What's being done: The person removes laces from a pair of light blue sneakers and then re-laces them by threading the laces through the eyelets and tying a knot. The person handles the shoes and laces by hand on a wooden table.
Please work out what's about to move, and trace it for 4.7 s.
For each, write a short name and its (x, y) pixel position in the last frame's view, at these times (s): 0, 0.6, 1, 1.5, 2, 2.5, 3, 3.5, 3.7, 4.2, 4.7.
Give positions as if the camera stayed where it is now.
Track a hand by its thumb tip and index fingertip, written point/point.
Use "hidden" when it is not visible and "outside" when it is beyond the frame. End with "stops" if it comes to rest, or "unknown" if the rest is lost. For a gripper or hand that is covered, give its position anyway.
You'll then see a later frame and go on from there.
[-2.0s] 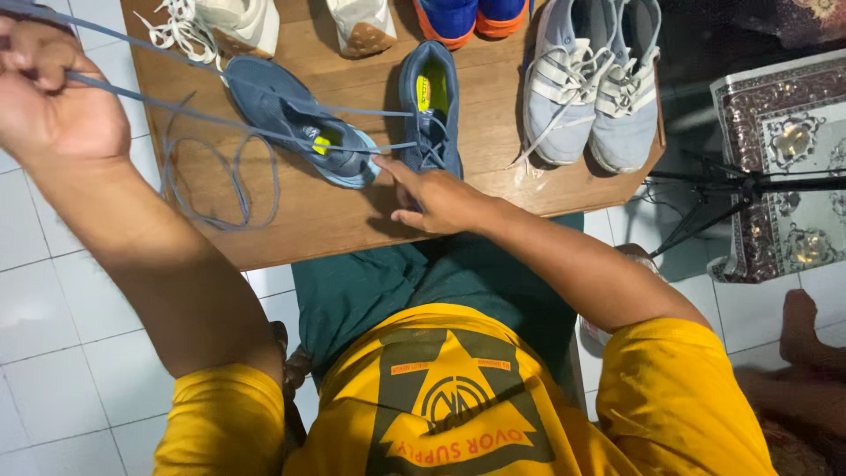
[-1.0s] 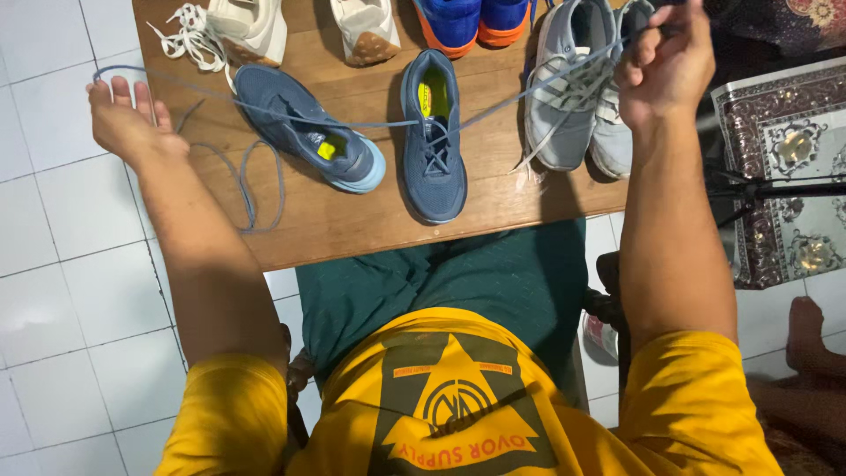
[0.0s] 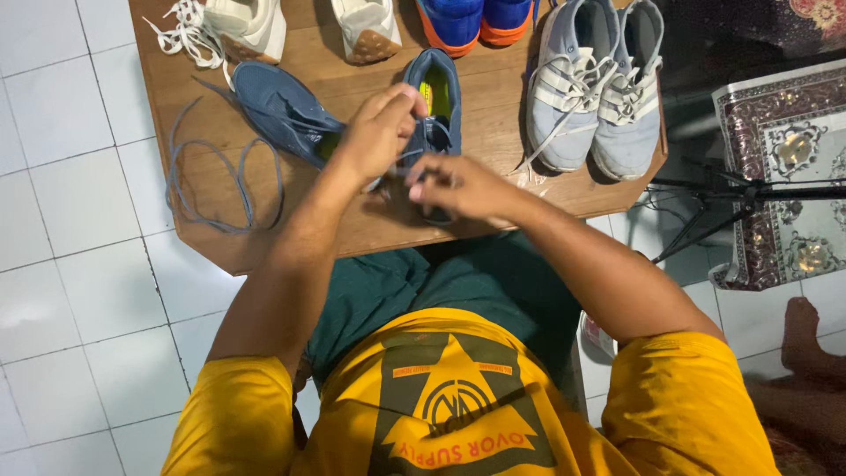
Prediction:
blue-gray shoelace: (431, 143) (427, 147) (432, 143) (438, 145) (445, 141) (453, 140) (450, 133) (461, 120) (463, 123) (453, 134) (448, 138)
left hand: (407, 98)/(421, 118) (323, 99)/(342, 112) (420, 114)/(421, 109) (432, 127)/(431, 120) (443, 125)/(442, 119) (450, 127)/(451, 122) (427, 115)/(426, 118) (422, 124)/(418, 127) (423, 129)/(427, 121) (416, 143)/(433, 115) (419, 147)/(430, 121)
right hand: (420, 184)/(420, 189) (471, 119)/(481, 126) (457, 115)/(461, 121) (465, 114)/(462, 124) (456, 110)/(465, 126) (465, 115)/(465, 124) (530, 76)/(525, 77) (808, 64)/(799, 59) (810, 50)/(801, 51) (610, 26)/(612, 22) (509, 126)/(505, 125)

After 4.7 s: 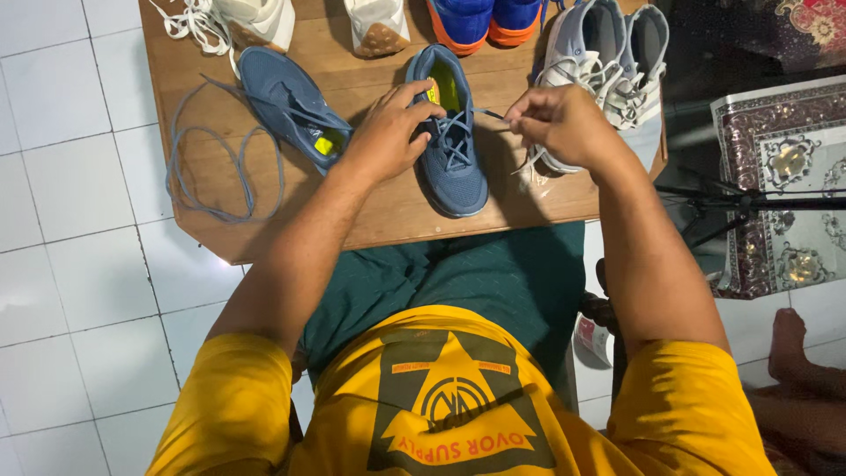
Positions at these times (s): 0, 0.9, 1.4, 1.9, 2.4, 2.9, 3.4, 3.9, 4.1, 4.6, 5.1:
blue sneaker with yellow insole: (447, 131) (443, 130) (442, 129) (444, 129) (445, 130) (443, 128) (443, 129) (443, 129) (444, 129) (418, 118) (413, 130)
blue-gray shoelace: (456, 132) (445, 133) (444, 132) (446, 133) (449, 136) (445, 134) (443, 133) (443, 129) (441, 129) (413, 127) (417, 132)
left hand: (427, 140)/(439, 115) (430, 162)/(434, 115) (432, 162)/(434, 116) (434, 163)/(436, 116) (434, 162)/(434, 116) (435, 161)/(435, 116) (433, 162)/(436, 117) (432, 170)/(425, 154) (436, 166)/(427, 162) (373, 121)/(363, 138) (373, 119)/(368, 147)
right hand: (519, 123)/(514, 122) (451, 153)/(451, 146) (454, 156)/(450, 148) (457, 156)/(454, 151) (475, 145)/(477, 140) (455, 155)/(455, 150) (453, 156)/(453, 152) (448, 156)/(450, 149) (448, 158)/(449, 152) (454, 179)/(460, 117) (464, 118)/(502, 88)

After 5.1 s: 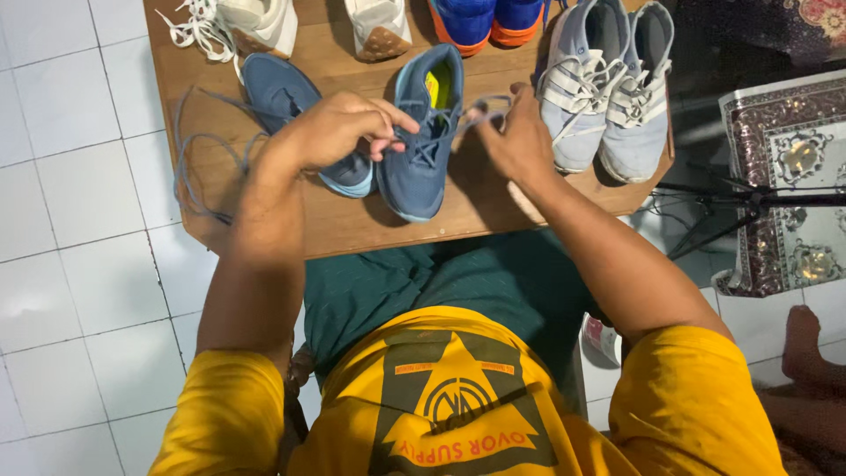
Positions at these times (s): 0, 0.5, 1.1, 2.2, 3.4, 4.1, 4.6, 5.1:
blue sneaker with yellow insole: (420, 132) (418, 157) (450, 118) (448, 125) stops
blue-gray shoelace: (424, 134) (438, 140) (428, 119) (449, 130) stops
left hand: (381, 121)/(376, 149) (423, 126)/(408, 159) (230, 95)/(249, 157) (438, 150)/(429, 81) (431, 101)/(444, 44) (457, 136)/(454, 129) (458, 146)/(456, 143) (455, 147)/(448, 145)
right hand: (473, 119)/(511, 89) (443, 153)/(467, 108) (460, 135)/(462, 117) (473, 146)/(474, 127) (480, 122)/(471, 114) (469, 148)/(477, 147) (473, 139)/(471, 145) (471, 141)/(468, 146)

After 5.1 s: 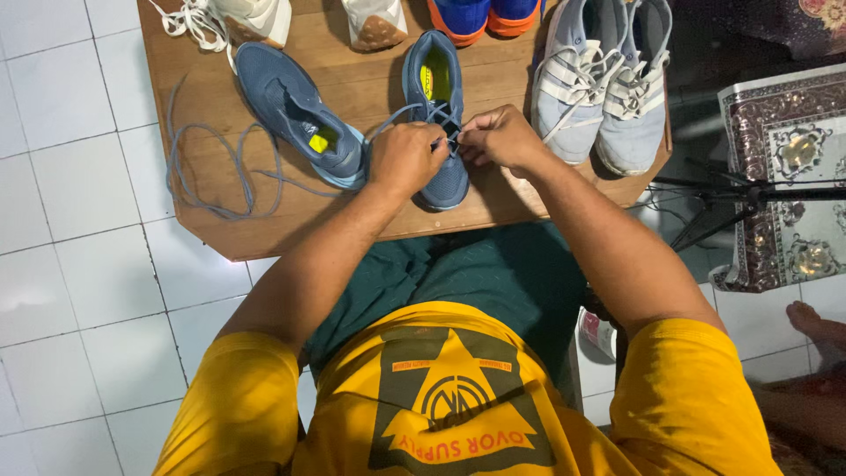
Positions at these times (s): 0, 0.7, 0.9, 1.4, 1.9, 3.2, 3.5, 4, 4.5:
blue-gray shoelace: (446, 127) (443, 125) (444, 125) (449, 131) (461, 132) (464, 124) (451, 134) (441, 130) (435, 131)
left hand: (447, 142)/(440, 140) (452, 146)/(445, 144) (454, 148)/(449, 145) (454, 149)/(442, 140) (453, 163)/(435, 143) (417, 115)/(418, 97) (421, 122)/(425, 101) (427, 125)/(425, 107) (425, 126)/(423, 111)
right hand: (463, 135)/(460, 141) (464, 136)/(461, 140) (463, 137)/(459, 142) (477, 136)/(475, 139) (689, 41)/(687, 45) (707, 28)/(701, 24) (556, 65)/(550, 57) (458, 129)/(455, 122) (450, 133)/(452, 128)

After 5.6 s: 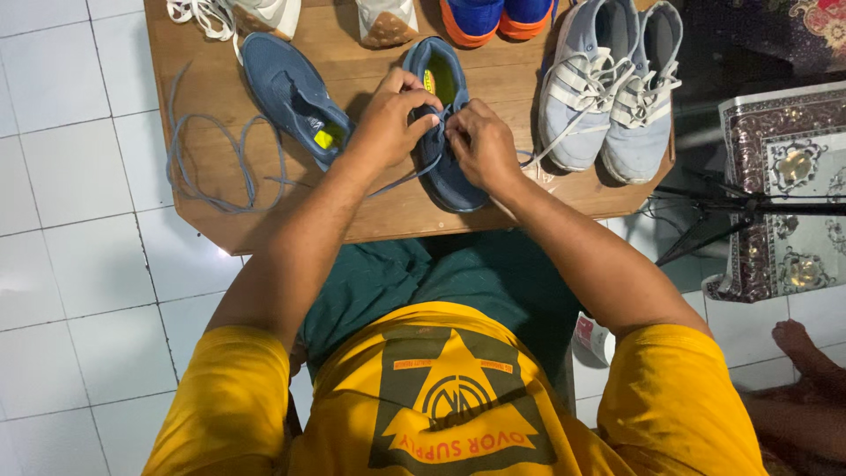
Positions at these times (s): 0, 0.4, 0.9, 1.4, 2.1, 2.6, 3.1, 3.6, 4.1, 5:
blue-gray shoelace: (442, 131) (443, 131) (441, 124) (431, 117) (443, 121) (446, 120) (451, 116) stops
left hand: (437, 121)/(435, 103) (438, 121)/(433, 118) (373, 89)/(375, 86) (189, 50)/(193, 44) (424, 169)/(413, 159) (264, 78)/(269, 139) (442, 109)/(448, 97) (446, 125)/(442, 121) (447, 119)/(445, 115) (448, 116)/(446, 111)
right hand: (451, 133)/(453, 129) (449, 128)/(451, 126) (457, 157)/(481, 112) (457, 160)/(483, 128) (457, 136)/(474, 108) (459, 136)/(471, 111) (452, 116)/(466, 104) (457, 116)/(460, 110) stops

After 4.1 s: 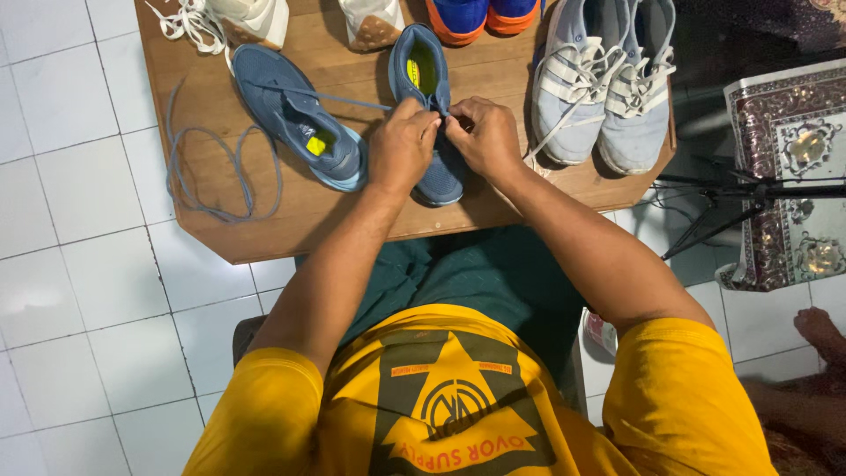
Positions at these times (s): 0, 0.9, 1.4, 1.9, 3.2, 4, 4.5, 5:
blue sneaker with yellow insole: (427, 115) (428, 112) (430, 115) (435, 120) (435, 114) (438, 117) (447, 110) (464, 118)
left hand: (438, 121)/(436, 118) (438, 118)/(436, 113) (442, 119)/(440, 112) (441, 124)/(439, 114) (418, 84)/(404, 80) (410, 116)/(400, 64) (440, 143)/(413, 100) (442, 158)/(432, 117)
right hand: (449, 119)/(450, 111) (447, 122)/(451, 114) (454, 117)/(452, 110) (459, 114)/(464, 115) (457, 131)/(439, 87) (470, 155)/(479, 122) (458, 155)/(478, 98) (494, 161)/(501, 136)

